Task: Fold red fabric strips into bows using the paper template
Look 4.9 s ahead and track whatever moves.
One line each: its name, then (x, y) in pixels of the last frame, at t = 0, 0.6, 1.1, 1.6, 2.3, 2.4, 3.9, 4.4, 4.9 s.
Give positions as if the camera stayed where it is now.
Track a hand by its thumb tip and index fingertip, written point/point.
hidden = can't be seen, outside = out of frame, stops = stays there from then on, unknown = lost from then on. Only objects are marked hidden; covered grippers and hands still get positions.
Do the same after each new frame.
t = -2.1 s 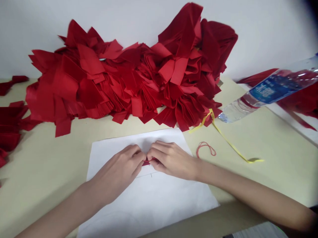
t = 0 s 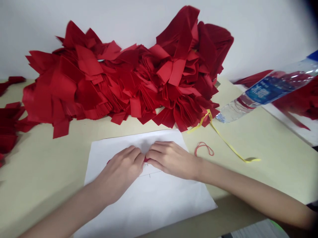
red fabric strip: (146, 159) (144, 166) (146, 165) (146, 166) (146, 164) (146, 164) (140, 169) (138, 162) (148, 183)
red thread: (198, 149) (198, 149) (198, 149) (198, 149) (198, 149) (198, 149) (198, 149) (205, 165) (200, 157)
left hand: (140, 162)/(140, 169) (137, 161)/(133, 173) (133, 169)/(135, 177) (136, 174)/(136, 182) (137, 171)/(136, 177) (135, 171)/(134, 179) (139, 167)/(141, 174) (137, 160)/(138, 166) (148, 179)/(158, 181)
right hand: (148, 160)/(151, 159) (152, 161)/(149, 164) (153, 164)/(157, 167) (154, 166)/(152, 167) (150, 164)/(152, 162) (150, 163)/(151, 162) (199, 144)/(189, 143) (233, 177)/(225, 173) (203, 172)/(202, 179)

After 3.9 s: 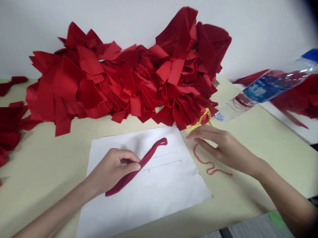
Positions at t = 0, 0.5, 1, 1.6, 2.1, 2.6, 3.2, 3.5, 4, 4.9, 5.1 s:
red fabric strip: (140, 165) (138, 159) (148, 177) (149, 170) (142, 162) (140, 160) (144, 166) (145, 169) (144, 162) stops
red thread: (203, 162) (203, 162) (197, 154) (195, 153) (193, 154) (193, 154) (194, 151) (194, 152) (198, 148) (195, 151) (196, 150)
left hand: (139, 164)/(141, 170) (137, 156)/(137, 162) (147, 174)/(157, 175) (149, 167)/(157, 172) (143, 158)/(150, 162) (139, 157)/(145, 160) (145, 163)/(151, 165) (146, 168)/(151, 168) (145, 159)/(147, 161) (143, 160)/(146, 155) (144, 161)/(148, 161)
right hand: (197, 141)/(187, 140) (230, 173)/(223, 170) (200, 168)/(200, 175) (159, 184)/(156, 183) (161, 187)/(152, 170) (163, 181)/(151, 164) (155, 171)/(156, 170) (152, 174)/(148, 161) (152, 163)/(151, 168) (151, 153)/(155, 159) (150, 158)/(152, 164)

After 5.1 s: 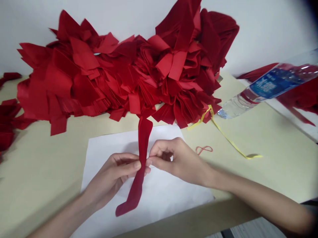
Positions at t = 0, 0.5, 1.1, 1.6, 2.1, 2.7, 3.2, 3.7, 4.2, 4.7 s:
red fabric strip: (143, 165) (141, 165) (140, 164) (149, 189) (143, 182) (143, 174) (140, 164) (143, 163) (144, 164) (145, 165)
red thread: (200, 151) (186, 165) (190, 160) (205, 148) (189, 167) (200, 150) (188, 173) (197, 153) stops
left hand: (143, 162)/(147, 162) (143, 162)/(147, 164) (141, 161)/(145, 162) (150, 190)/(155, 183) (145, 180)/(149, 178) (143, 172)/(147, 172) (143, 161)/(147, 159) (146, 162)/(148, 159) (144, 159)/(144, 158) (145, 163)/(146, 159)
right hand: (149, 159)/(152, 165) (165, 163)/(164, 161) (181, 146)/(185, 151) (160, 182)/(156, 187) (175, 160)/(180, 163) (152, 180)/(146, 177) (157, 157)/(157, 161) (142, 180)/(141, 181) (145, 162)/(150, 166) (148, 163)/(154, 166)

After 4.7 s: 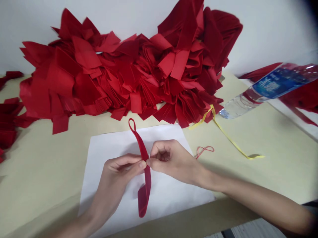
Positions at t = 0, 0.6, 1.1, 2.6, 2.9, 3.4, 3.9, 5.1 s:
red fabric strip: (147, 164) (148, 167) (146, 167) (146, 169) (159, 223) (143, 161) (159, 214) (149, 190)
red thread: (199, 153) (199, 153) (184, 169) (207, 152) (197, 153) (207, 153) (206, 153) hidden
left hand: (147, 162)/(148, 158) (148, 169)/(148, 167) (148, 160)/(154, 165) (149, 163)/(145, 170) (161, 222)/(160, 217) (143, 158)/(141, 163) (156, 216)/(152, 217) (151, 185)/(151, 185)
right hand: (149, 162)/(156, 166) (148, 166)/(157, 167) (157, 159)/(159, 166) (164, 166)/(160, 177) (159, 177)/(156, 186) (169, 164)/(161, 171) (160, 181)/(156, 187) (154, 172)/(152, 179)

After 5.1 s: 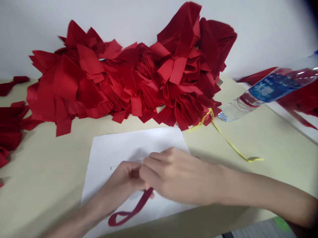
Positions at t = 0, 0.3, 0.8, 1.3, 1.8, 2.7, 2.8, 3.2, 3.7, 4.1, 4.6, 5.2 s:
red fabric strip: (149, 191) (146, 167) (156, 189) (145, 166) (142, 167) (136, 159) (136, 161) (132, 161) (124, 145) (131, 153) (136, 157) (139, 158)
red thread: hidden hidden hidden hidden (194, 155) (185, 171) (188, 168) (192, 163) (173, 177) (170, 170) (169, 174) (169, 174)
white paper template: (145, 173) (145, 173) (145, 173) (145, 173) (145, 173) (145, 173) (145, 173) (145, 173) (129, 154) stops
left hand: (151, 186)/(150, 186) (146, 163)/(144, 170) (156, 190)/(150, 195) (146, 161)/(152, 159) (147, 166)/(154, 165) (138, 152)/(142, 157) (139, 153)/(142, 159) (138, 152)/(139, 161) (128, 140)/(129, 148) (135, 146)/(139, 154) (140, 152)/(144, 158) (142, 152)/(139, 158)
right hand: (153, 173)/(151, 180) (164, 163)/(164, 172) (155, 170)/(153, 177) (169, 162)/(162, 167) (162, 171)/(150, 180) (171, 152)/(171, 165) (167, 151)/(161, 158) (173, 193)/(160, 210) (168, 218)/(158, 229) (176, 136)/(171, 137) (187, 127)/(181, 113) (143, 160)/(144, 160)

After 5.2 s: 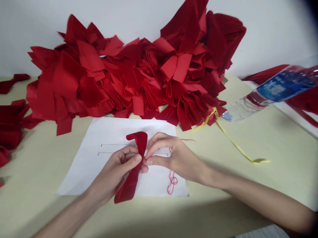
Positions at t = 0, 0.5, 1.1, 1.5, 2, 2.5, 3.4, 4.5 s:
red fabric strip: (141, 159) (141, 161) (142, 161) (144, 163) (158, 224) (144, 164) (142, 161) (148, 177)
left hand: (144, 153)/(141, 159) (142, 161)/(142, 153) (142, 159)/(143, 159) (143, 165)/(144, 164) (155, 223)/(156, 218) (144, 163)/(139, 161) (142, 160)/(135, 163) (148, 181)/(147, 182)
right hand: (145, 162)/(146, 162) (152, 156)/(150, 160) (149, 159)/(150, 163) (150, 161)/(152, 164) (154, 207)/(155, 206) (156, 174)/(151, 170) (159, 154)/(161, 162) (168, 167)/(165, 157)

